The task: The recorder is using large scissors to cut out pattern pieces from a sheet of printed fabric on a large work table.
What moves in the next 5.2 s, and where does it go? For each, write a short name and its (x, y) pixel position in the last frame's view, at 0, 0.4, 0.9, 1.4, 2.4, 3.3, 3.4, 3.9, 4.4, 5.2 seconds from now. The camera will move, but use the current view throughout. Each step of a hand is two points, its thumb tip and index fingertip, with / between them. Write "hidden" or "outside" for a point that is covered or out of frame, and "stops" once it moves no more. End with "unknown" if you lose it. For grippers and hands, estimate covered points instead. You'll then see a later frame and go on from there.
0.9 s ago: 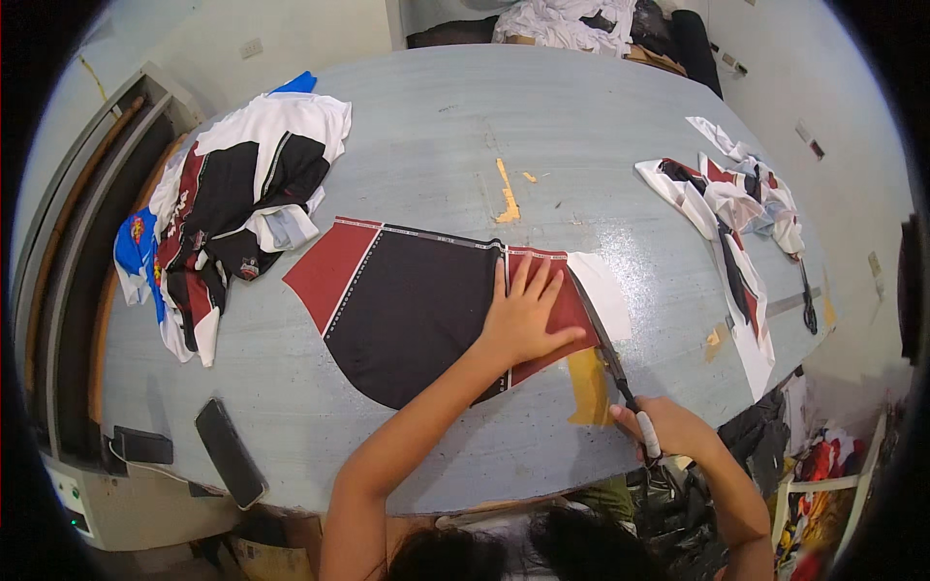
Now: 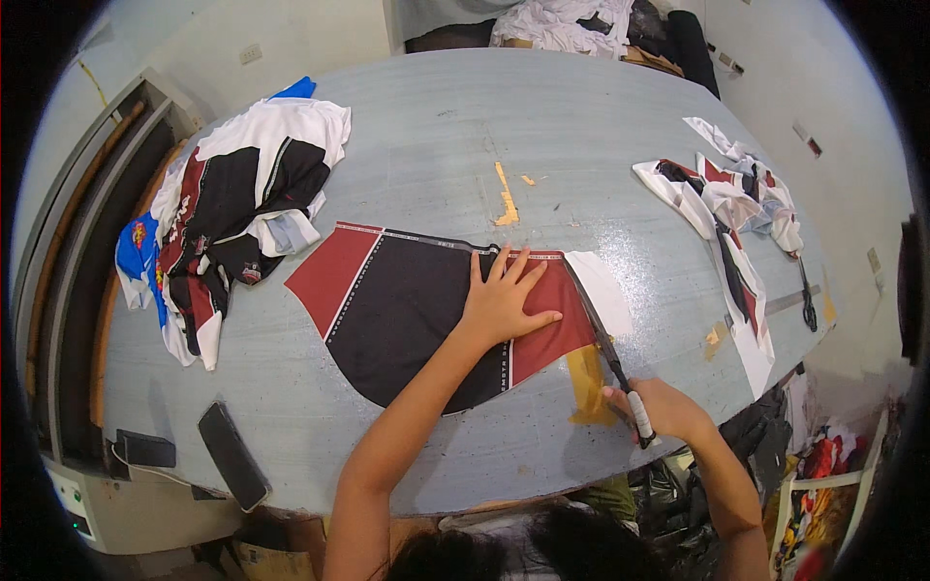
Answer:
black and maroon fabric piece: (433, 311) (437, 326) (438, 348) (438, 351) (438, 359) (443, 353) (450, 349) (477, 341) (494, 318) (313, 348)
large scissors with wrapped handles: (613, 363) (605, 361) (601, 362) (599, 361) (601, 361) (625, 414) (637, 447) (664, 402) (647, 357) (646, 352)
small white fabric scrap: (602, 293) (602, 293) (602, 293) (602, 293) (602, 293) (675, 350) (714, 390) hidden hidden hidden
right hand: (606, 389)/(634, 412) (596, 390)/(621, 423) (594, 389)/(615, 427) (591, 390)/(614, 427) (591, 383)/(612, 418) (617, 438)/(592, 464) (620, 467)/(594, 477) (645, 427)/(614, 440) (647, 378)/(636, 398) (624, 361)/(627, 356)

